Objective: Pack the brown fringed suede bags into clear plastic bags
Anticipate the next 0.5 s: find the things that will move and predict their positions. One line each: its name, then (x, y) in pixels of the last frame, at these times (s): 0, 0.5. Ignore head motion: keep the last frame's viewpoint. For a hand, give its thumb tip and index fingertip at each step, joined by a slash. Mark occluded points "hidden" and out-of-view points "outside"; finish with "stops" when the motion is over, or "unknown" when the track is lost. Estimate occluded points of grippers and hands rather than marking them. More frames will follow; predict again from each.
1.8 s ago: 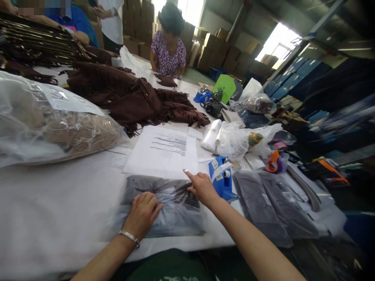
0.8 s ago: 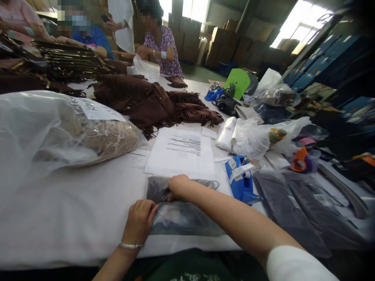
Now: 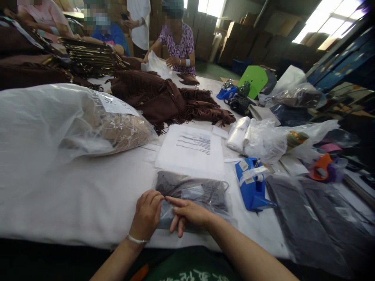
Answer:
left hand: (160, 203)/(163, 199) (159, 210)/(170, 206)

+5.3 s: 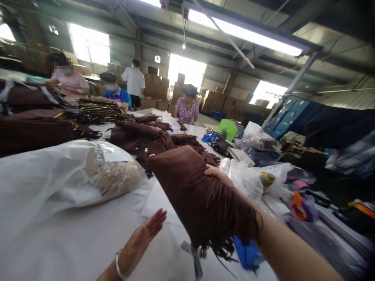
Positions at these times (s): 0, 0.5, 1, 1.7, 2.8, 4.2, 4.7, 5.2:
brown fringed suede bag: (199, 195) (202, 174) (198, 265) (194, 255) (192, 259) (199, 256) (198, 256) (194, 258)
left hand: (141, 224)/(159, 212) (176, 217)/(186, 198) outside outside/(109, 279) outside outside outside (153, 262)/(162, 257)
right hand: (201, 181)/(193, 174) (210, 214)/(201, 207) (248, 277)/(235, 269) outside outside outside/(172, 267) outside/(169, 268) outside/(165, 265)

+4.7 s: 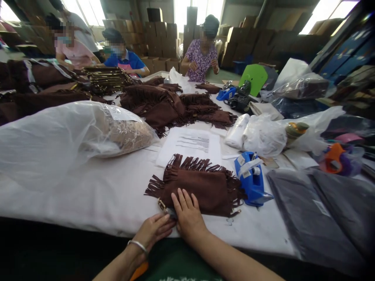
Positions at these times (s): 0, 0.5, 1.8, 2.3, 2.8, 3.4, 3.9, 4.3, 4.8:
brown fringed suede bag: (198, 190) (194, 191) (195, 188) (197, 189) (193, 191) (187, 195) (188, 185) (187, 190) (186, 198)
left hand: (167, 217)/(170, 215) (160, 190)/(168, 189) (208, 213)/(226, 208) (211, 213)/(222, 204) (203, 214)/(214, 206) (162, 165)/(164, 170) (180, 159)/(186, 166) (176, 206)/(187, 195) (167, 169)/(170, 169)
right hand: (177, 215)/(174, 195) (183, 208)/(170, 193) (237, 223)/(227, 218) (232, 200)/(221, 198) (214, 192)/(213, 179) (231, 180)/(221, 185) (203, 158)/(196, 167) (202, 203)/(191, 198) (183, 161)/(182, 172)

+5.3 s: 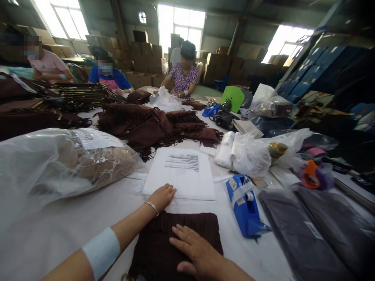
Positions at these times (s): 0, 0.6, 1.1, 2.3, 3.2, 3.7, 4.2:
brown fringed suede bag: (177, 244) (182, 226) (182, 226) (182, 226) (178, 250) (175, 259) (173, 269)
clear plastic bag with printed text: (180, 173) (179, 173) (179, 174) (182, 170) (179, 205) (177, 228) (174, 258)
left hand: (170, 197)/(175, 194) (178, 188)/(176, 192) (178, 178)/(176, 181) unknown
right hand: (180, 277)/(171, 242) (182, 197)/(181, 195) (184, 185)/(183, 194) (216, 177)/(217, 168) (217, 238)/(210, 227) unknown

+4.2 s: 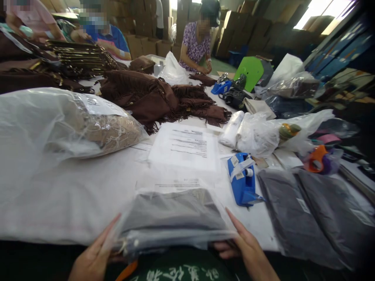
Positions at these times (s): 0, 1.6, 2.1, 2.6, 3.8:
brown fringed suede bag: (173, 219) (180, 177) (199, 168) (180, 186) (181, 184)
clear plastic bag with printed text: (174, 212) (179, 176) (198, 166) (180, 190) (181, 191)
small clear plastic packet: hidden hidden hidden (261, 177) (184, 190)
right hand: (231, 231)/(227, 213) (192, 208)/(187, 192) (265, 130)/(266, 132) (260, 169)/(256, 169) (178, 193)/(182, 179)

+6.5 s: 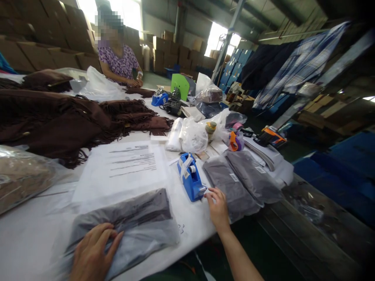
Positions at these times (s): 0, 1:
piece of clear tape: (206, 193) (128, 215)
right hand: (209, 191)/(206, 193) (141, 228)/(126, 212)

